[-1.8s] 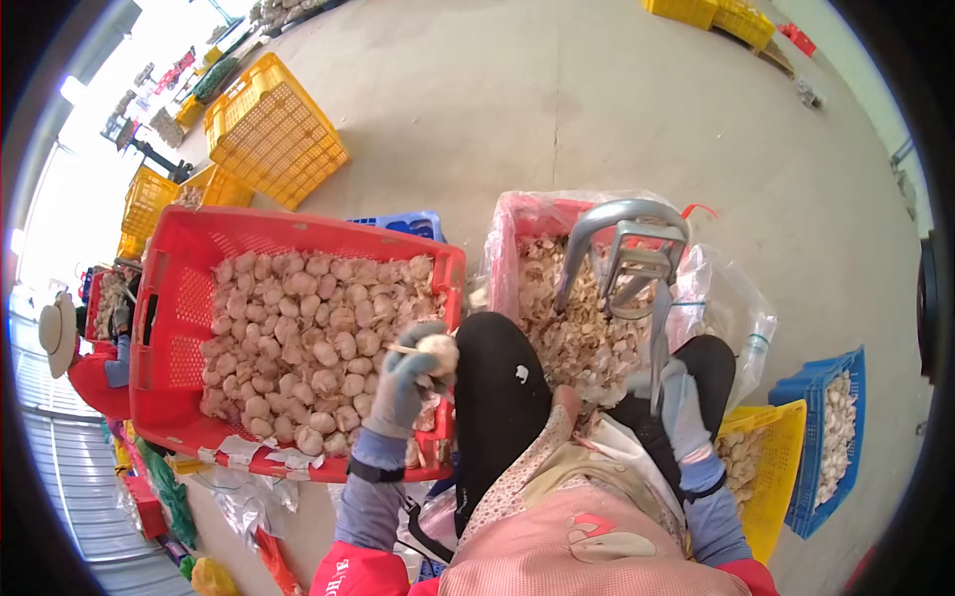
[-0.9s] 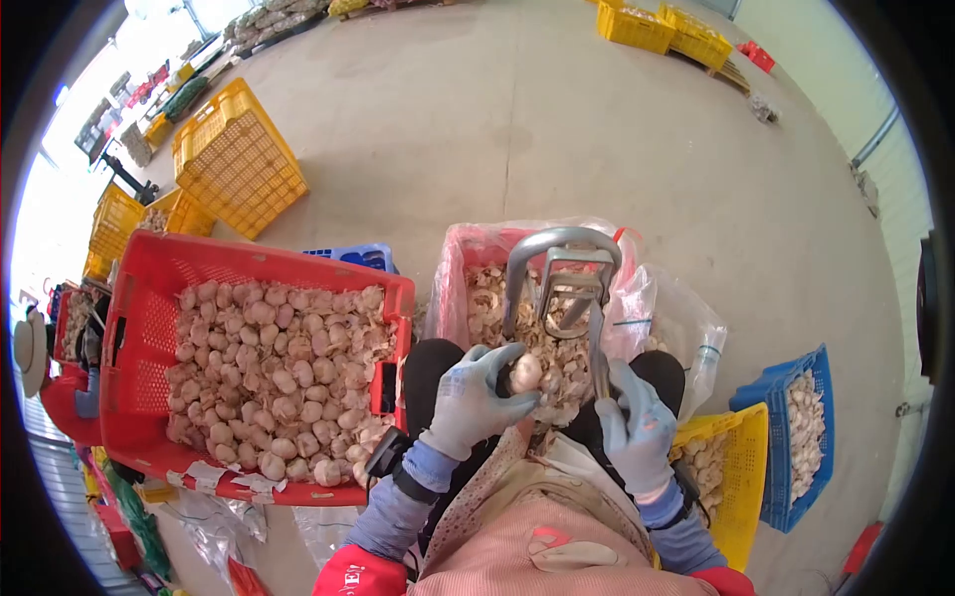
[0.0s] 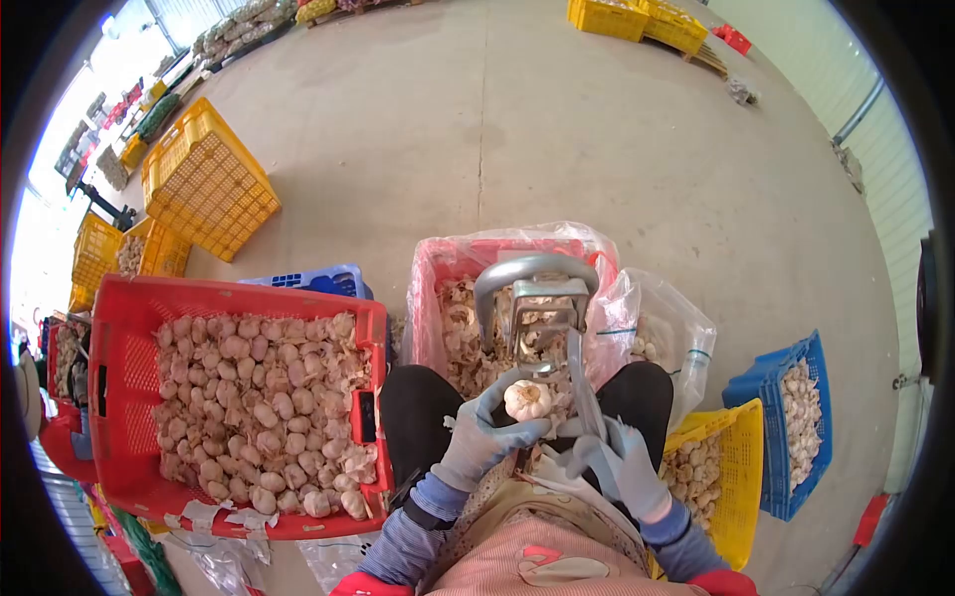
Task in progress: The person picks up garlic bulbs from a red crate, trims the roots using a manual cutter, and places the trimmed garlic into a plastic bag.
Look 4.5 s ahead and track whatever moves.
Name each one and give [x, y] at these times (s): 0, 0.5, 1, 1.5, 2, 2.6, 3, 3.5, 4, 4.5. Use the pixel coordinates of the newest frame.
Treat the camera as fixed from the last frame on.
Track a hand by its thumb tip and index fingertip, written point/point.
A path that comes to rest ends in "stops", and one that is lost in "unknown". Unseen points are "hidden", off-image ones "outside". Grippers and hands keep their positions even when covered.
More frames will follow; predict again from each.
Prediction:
garlic bulb: [527, 399] [537, 388] [536, 449] [676, 350] hidden hidden hidden hidden hidden hidden
garlic bulb: hidden hidden hidden hidden [346, 437] [512, 431] [529, 394] [410, 434] [449, 450] [495, 466]
left hand: [545, 426]/[532, 377] [545, 402]/[543, 379] [556, 472]/[542, 424] [342, 435]/[336, 419] [349, 456]/[342, 431] [521, 457]/[503, 403] [531, 423]/[521, 368] [377, 413]/[410, 414] [342, 398]/[323, 390] [480, 481]/[496, 439]
right hand: [578, 437]/[569, 432] [578, 444]/[575, 436] [574, 469]/[602, 419] [698, 338]/[700, 324] [559, 462]/[542, 448] [584, 430]/[578, 408] [580, 440]/[572, 434] [572, 424]/[565, 409] [573, 414]/[564, 402] [558, 411]/[571, 395]

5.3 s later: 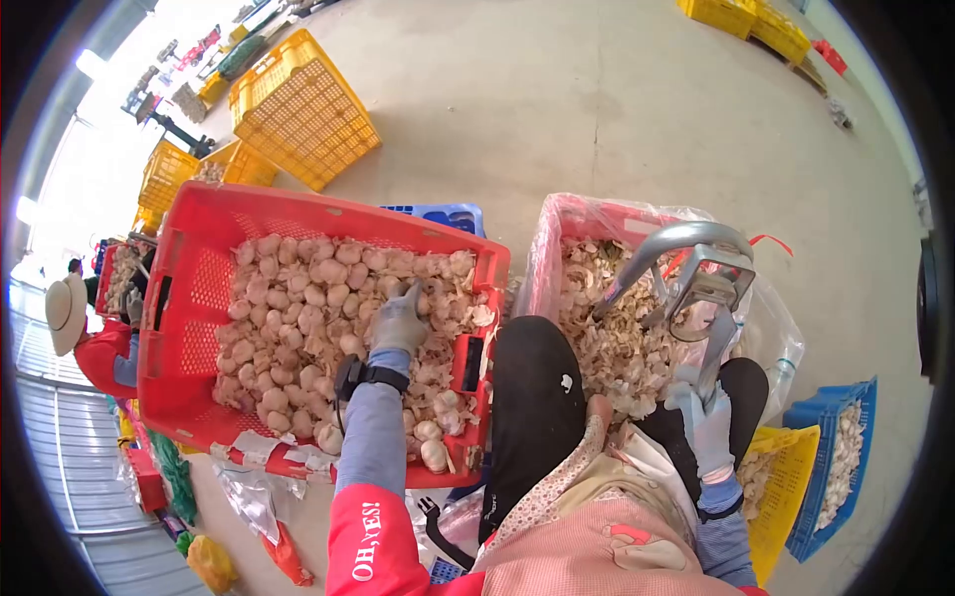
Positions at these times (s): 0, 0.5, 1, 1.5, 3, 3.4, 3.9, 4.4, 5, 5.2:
metal lever garlic cutter: [707, 295] [704, 296] [692, 296] [692, 296] [663, 296] [692, 288] [711, 302] [709, 301] [682, 293] [668, 293]
garlic bulb: [421, 301] [462, 350] [639, 423] [630, 419] [684, 394] [787, 523] hidden hidden hidden hidden
garlic bulb with loose skin: hidden hidden hidden hidden hidden [478, 278] [458, 261] [446, 266] [491, 312] [795, 464]
left hand: [421, 313]/[418, 281] [461, 366]/[456, 338] [624, 432]/[623, 438] [635, 434]/[615, 375] [677, 412]/[680, 390] [665, 429]/[659, 418] [471, 261]/[451, 258] [455, 262]/[433, 264] [459, 317]/[460, 302] [716, 468]/[720, 423]
right hand: [686, 394]/[681, 377] [695, 399]/[723, 367] [654, 437]/[649, 409] [640, 415]/[640, 383] [686, 392]/[695, 375] [680, 394]/[678, 381] [682, 388]/[678, 381] [680, 387]/[677, 379] [677, 389]/[680, 379] [679, 392]/[686, 384]

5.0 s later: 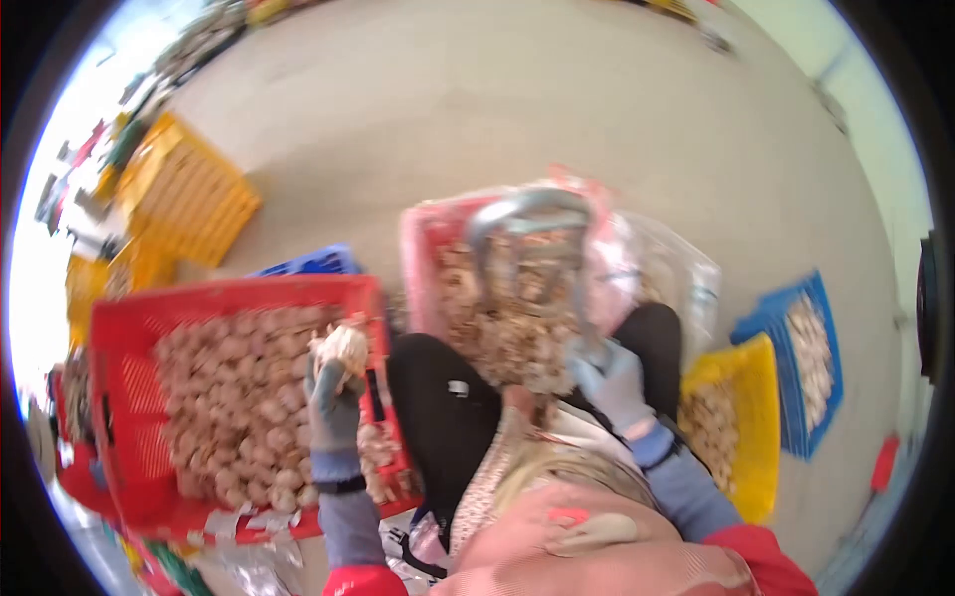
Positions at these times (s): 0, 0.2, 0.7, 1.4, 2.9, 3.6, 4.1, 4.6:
metal lever garlic cutter: [546, 265] [530, 272] [556, 256] [565, 258] [550, 271] stops
garlic bulb with loose skin: [342, 350] [677, 428] hidden hidden hidden hidden hidden hidden
pinkish garlic bulb: hidden hidden hidden [348, 362] [551, 345] [545, 361] [594, 407] [532, 402]
left hand: [330, 360]/[332, 344] [612, 438]/[603, 390] [414, 377]/[411, 363] [317, 366]/[342, 363] [556, 353]/[552, 326] [541, 364]/[543, 341] [535, 423]/[518, 385] [553, 426]/[525, 370]
right hand: [570, 361]/[573, 349] [571, 364]/[581, 352] [576, 359]/[574, 345] [582, 363]/[585, 336] [617, 413]/[606, 396] [596, 379]/[611, 333] [616, 388]/[581, 394] [621, 368]/[629, 339]

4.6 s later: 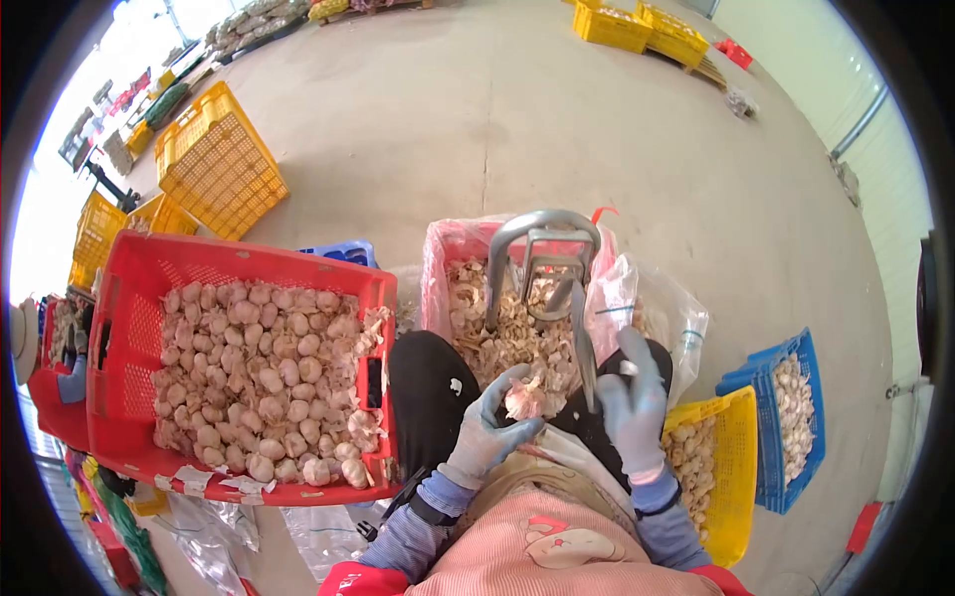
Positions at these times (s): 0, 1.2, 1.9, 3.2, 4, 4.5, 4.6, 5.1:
pinkish garlic bulb: [525, 399] [540, 403] [552, 423] hidden hidden hidden hidden hidden
garlic bulb: hidden hidden hidden hidden [460, 400] [508, 384] [513, 372] [540, 343]
left hand: [541, 422]/[522, 371] [552, 417]/[529, 374] [536, 421]/[538, 409] [283, 350]/[283, 365] [456, 424]/[459, 384] [507, 408]/[492, 361] [511, 399]/[498, 349] [546, 359]/[533, 327]
right hand: [609, 374]/[619, 351] [562, 434]/[563, 389] [536, 447]/[559, 396] [671, 341]/[669, 325] [516, 402]/[496, 396] [615, 378]/[615, 347] [583, 361]/[589, 340] [594, 387]/[586, 388]

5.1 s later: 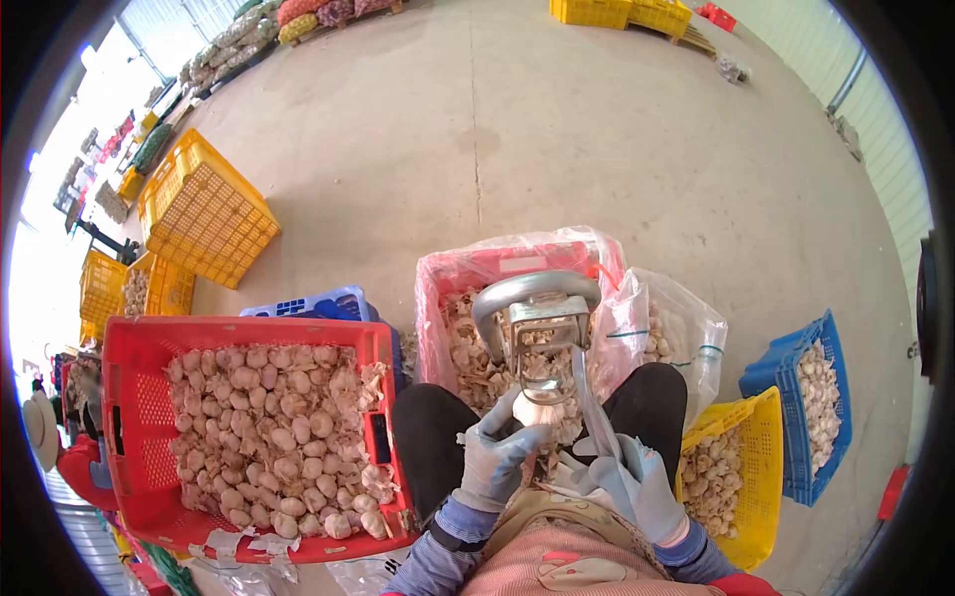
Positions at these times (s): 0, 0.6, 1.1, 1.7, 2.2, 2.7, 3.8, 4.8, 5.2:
garlic bulb: [539, 408] [536, 431] [597, 468] [544, 459] [538, 406] [537, 473] [563, 479] [577, 476] [667, 438]
left hand: [544, 430]/[532, 387] [538, 452]/[531, 409] [518, 478]/[509, 450] [545, 484]/[527, 427] [540, 429]/[531, 386] [548, 497]/[537, 450] [567, 495]/[555, 460] [560, 500]/[564, 462] [521, 480]/[518, 449]
right hand: [596, 462]/[590, 455] [601, 462]/[617, 421] [625, 454]/[581, 473] [586, 427]/[590, 404] [583, 426]/[592, 409] [550, 571]/[547, 569] [588, 479]/[569, 474] [593, 476]/[577, 454] [697, 429]/[659, 417]

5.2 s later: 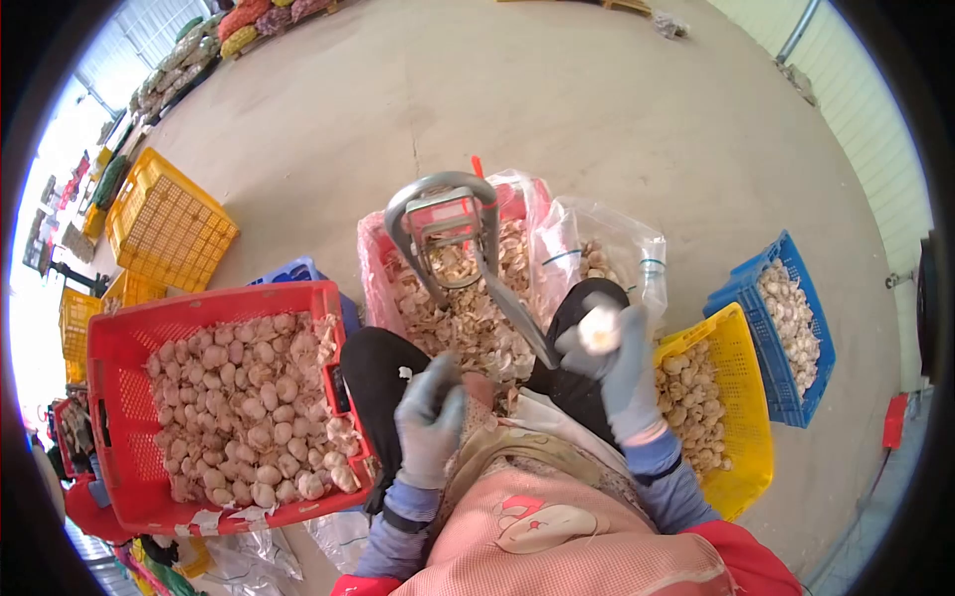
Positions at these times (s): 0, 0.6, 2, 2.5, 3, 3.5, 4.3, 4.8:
clear plastic bag of garlic: [609, 259] [609, 259] [705, 210] [686, 240] [654, 249] [639, 267] [591, 264] [591, 264]
left hand: [459, 391]/[450, 358] [264, 383]/[262, 379] [658, 127]/[658, 115] [648, 139]/[634, 125] [601, 175]/[581, 145] [578, 243]/[581, 207] [239, 439]/[231, 432] [262, 414]/[238, 398]
right hand: [627, 312]/[590, 313] [623, 274]/[620, 261] [750, 247]/[747, 240] [735, 275]/[734, 270] [621, 276]/[605, 270] [644, 310]/[632, 304] [537, 307]/[529, 295] [522, 331]/[524, 306]

